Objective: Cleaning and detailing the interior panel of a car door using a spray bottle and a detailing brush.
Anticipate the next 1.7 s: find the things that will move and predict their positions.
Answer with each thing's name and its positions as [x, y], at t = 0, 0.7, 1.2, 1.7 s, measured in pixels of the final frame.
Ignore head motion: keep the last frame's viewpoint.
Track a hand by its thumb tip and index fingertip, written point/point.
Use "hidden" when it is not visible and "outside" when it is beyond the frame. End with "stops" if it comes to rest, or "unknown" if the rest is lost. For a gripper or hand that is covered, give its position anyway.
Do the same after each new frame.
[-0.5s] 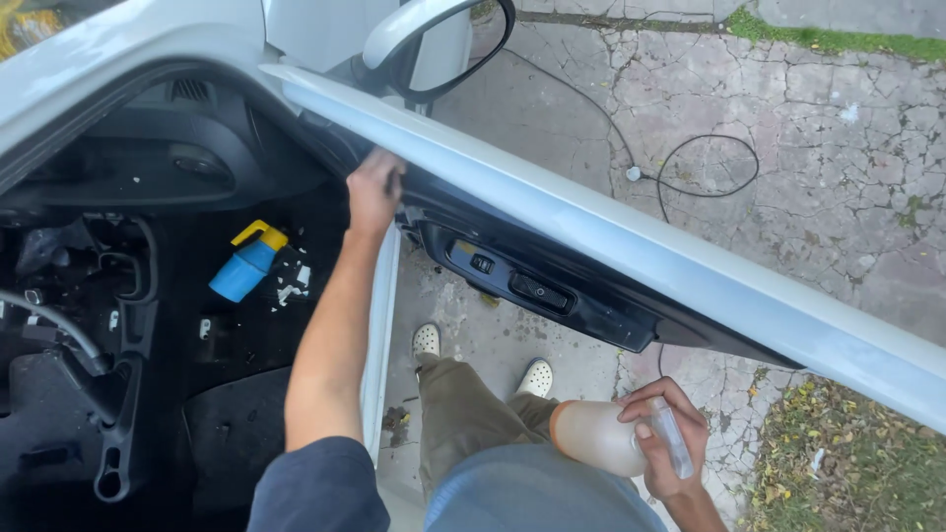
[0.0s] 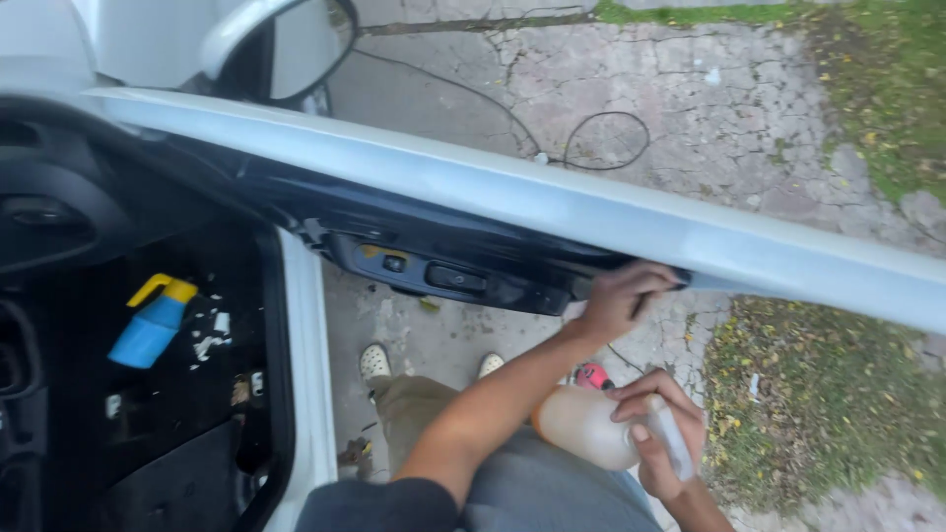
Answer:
translucent spray bottle: [603, 427] [473, 366] [328, 377] [229, 332]
black detailing brush: [645, 299] [336, 411] [240, 423] [210, 353]
left hand: [647, 291]/[652, 292] [347, 416]/[350, 404] [272, 420]/[225, 406] [247, 361]/[228, 345]
right hand: [633, 426]/[610, 418] [487, 375]/[467, 368] [319, 376]/[308, 361] [228, 340]/[208, 324]

